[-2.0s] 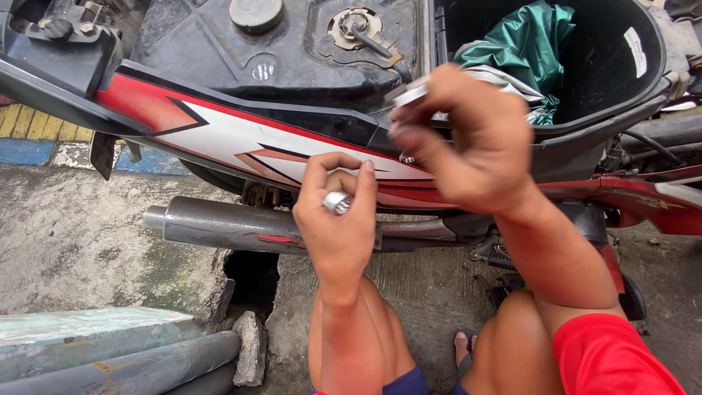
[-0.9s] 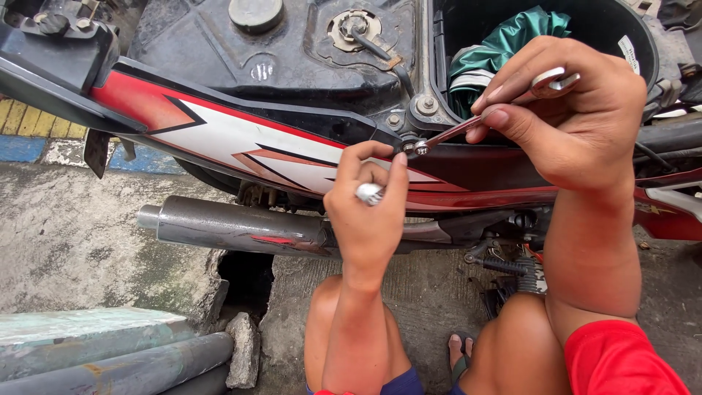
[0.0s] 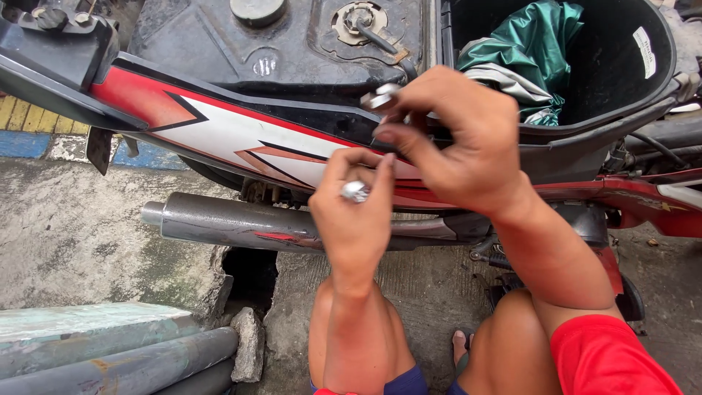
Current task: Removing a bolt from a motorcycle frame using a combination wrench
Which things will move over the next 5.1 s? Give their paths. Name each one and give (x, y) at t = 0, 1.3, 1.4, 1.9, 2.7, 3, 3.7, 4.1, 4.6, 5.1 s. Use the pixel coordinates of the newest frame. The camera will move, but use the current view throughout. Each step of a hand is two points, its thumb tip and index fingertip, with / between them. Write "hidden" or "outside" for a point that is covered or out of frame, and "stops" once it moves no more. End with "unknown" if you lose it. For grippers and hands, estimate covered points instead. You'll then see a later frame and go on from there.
silver combination wrench: (389, 113) (507, 105) (493, 115) (483, 118) (349, 177) (454, 141) (487, 114) (486, 115) (442, 102) (349, 175)
L-shaped chrome socket wrench: (353, 192) (377, 199) (384, 196) (387, 191) (217, 232) (306, 214) (382, 191) (382, 193) (358, 192) (249, 218)
left hand: (389, 156)/(377, 165) (406, 165)/(395, 168) (411, 165)/(400, 166) (409, 158)/(397, 165) (245, 174)/(241, 193) (337, 165)/(326, 175) (406, 159)/(395, 162) (408, 160)/(397, 163) (389, 155)/(377, 165) (268, 163)/(267, 178)
right hand: (381, 118)/(390, 107) (492, 89)/(563, 55) (481, 98)/(544, 83) (469, 114)/(507, 100) (337, 180)/(349, 171) (418, 147)/(435, 136) (465, 120)/(491, 106) (469, 117)/(495, 101) (421, 104)/(437, 102) (364, 160)/(363, 162)

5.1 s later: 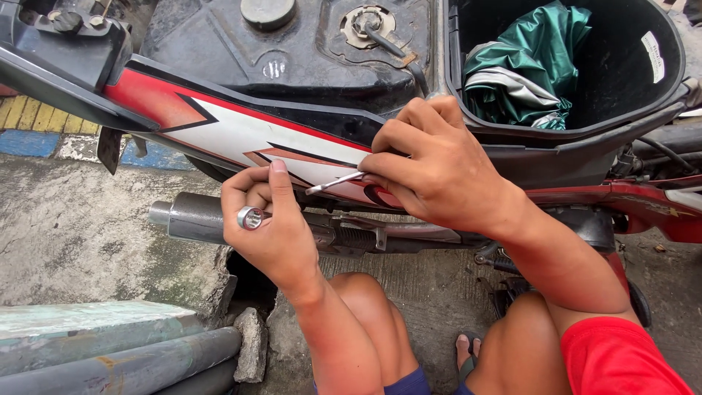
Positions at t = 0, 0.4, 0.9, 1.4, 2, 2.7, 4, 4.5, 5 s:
silver combination wrench: (353, 177) (525, 84) (546, 94) (502, 112) (477, 112) (461, 106) (479, 107) (580, 71) (571, 84)
L-shaped chrome socket wrench: (254, 218) (350, 206) (414, 199) (382, 199) (389, 196) (388, 195) (386, 200) (417, 204) (418, 201)
left hand: (274, 164)/(272, 179) (377, 162)/(367, 166) (421, 158)/(416, 154) (410, 160)/(404, 157) (415, 161)/(405, 167) (412, 160)/(393, 173) (412, 161)/(402, 158) (423, 160)/(418, 153) (426, 156)/(418, 156)
right hand: (368, 162)/(367, 164) (487, 102)/(521, 80) (510, 102)/(548, 80) (511, 87)/(532, 81) (481, 83)/(506, 71) (460, 82)/(484, 40) (455, 112)/(465, 109) (557, 70)/(560, 59) (549, 82)/(556, 74)

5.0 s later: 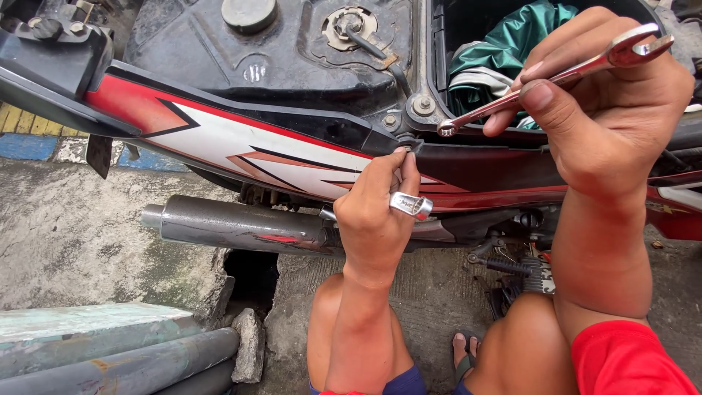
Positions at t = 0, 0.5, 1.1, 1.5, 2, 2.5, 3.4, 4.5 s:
silver combination wrench: (548, 84) (557, 85) (569, 84) (557, 86) (573, 82) (569, 83) (568, 82) (561, 83)
right hand: (526, 83)/(534, 75) (534, 85)/(538, 77) (546, 83)/(551, 75) (533, 86)/(541, 78) (549, 83)/(557, 71) (544, 83)/(552, 74) (542, 83)/(551, 72) (537, 83)/(546, 75)

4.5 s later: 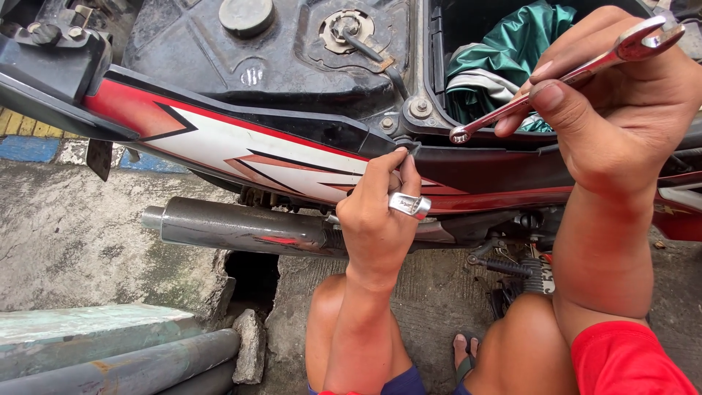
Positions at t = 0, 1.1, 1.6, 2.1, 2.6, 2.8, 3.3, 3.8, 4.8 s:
silver combination wrench: (559, 83) (560, 87) (559, 87) (558, 85) (560, 87) (563, 91) (553, 101) (491, 117) (441, 123)
L-shaped chrome socket wrench: (401, 203) (400, 199) (398, 199) (403, 203) (403, 201) (404, 200) (401, 200) (381, 201) (352, 207)
left hand: (409, 160)/(403, 156) (410, 158)/(400, 153) (410, 158)/(401, 155) (409, 162)/(405, 150) (409, 161)/(402, 151) (409, 161)/(402, 151) (406, 162)/(399, 158) (399, 161)/(394, 162) (371, 162)/(371, 160)
right hand: (535, 83)/(545, 75) (539, 83)/(546, 76) (536, 86)/(546, 77) (535, 86)/(546, 76) (535, 89)/(546, 78) (535, 90)/(547, 81) (519, 99)/(532, 92) (462, 114)/(475, 111) (418, 121)/(429, 125)

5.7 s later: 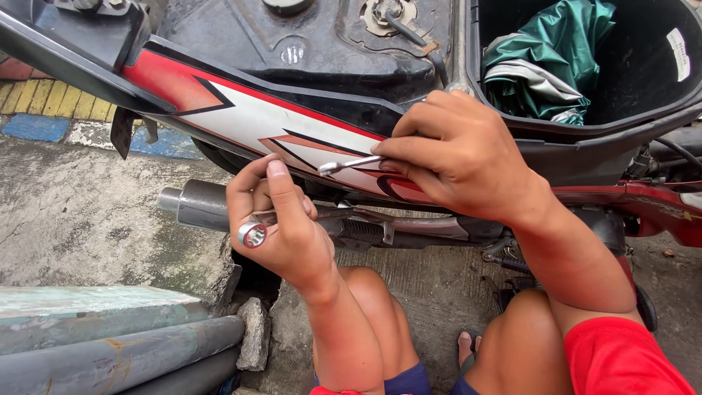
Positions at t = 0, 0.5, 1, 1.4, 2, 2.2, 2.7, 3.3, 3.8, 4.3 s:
silver combination wrench: (375, 159) (588, 76) (618, 69) (631, 67) (629, 65) (627, 65) (616, 71) (610, 73) stops
L-shaped chrome socket wrench: (261, 227) (339, 206) (438, 197) (437, 194) (433, 197) (428, 196) (429, 195) (433, 199) stops
left hand: (270, 168)/(275, 166) (361, 157)/(357, 152) (442, 152)/(434, 145) (440, 148)/(432, 153) (441, 151)/(430, 151) (442, 153)/(435, 144) stops
right hand: (385, 153)/(378, 146) (530, 86)/(552, 76) (578, 68)/(603, 57) (589, 64)/(619, 57) (603, 62)/(627, 51) (597, 62)/(625, 53) (560, 72)/(577, 69) (558, 74)/(574, 70) stops

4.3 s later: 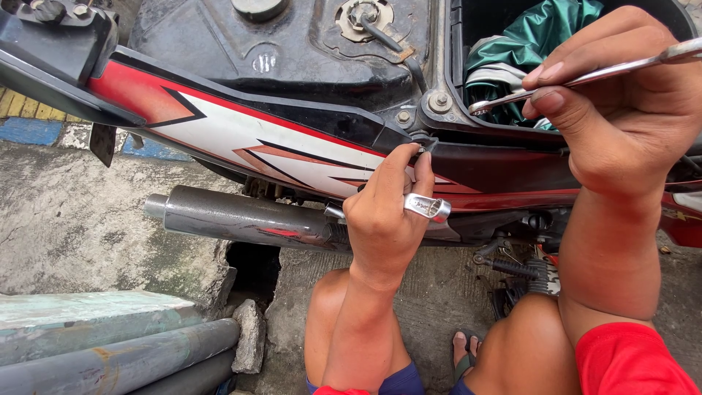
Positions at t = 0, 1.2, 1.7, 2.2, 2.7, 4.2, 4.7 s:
silver combination wrench: (587, 78) (600, 76) (595, 77) (602, 76) (601, 78) (662, 104) (670, 103)
right hand: (534, 81)/(553, 75) (537, 77)/(557, 76) (542, 76)/(564, 70) (551, 78)/(574, 70) (549, 79)/(572, 71) (613, 109)/(644, 95) (622, 112)/(651, 98)

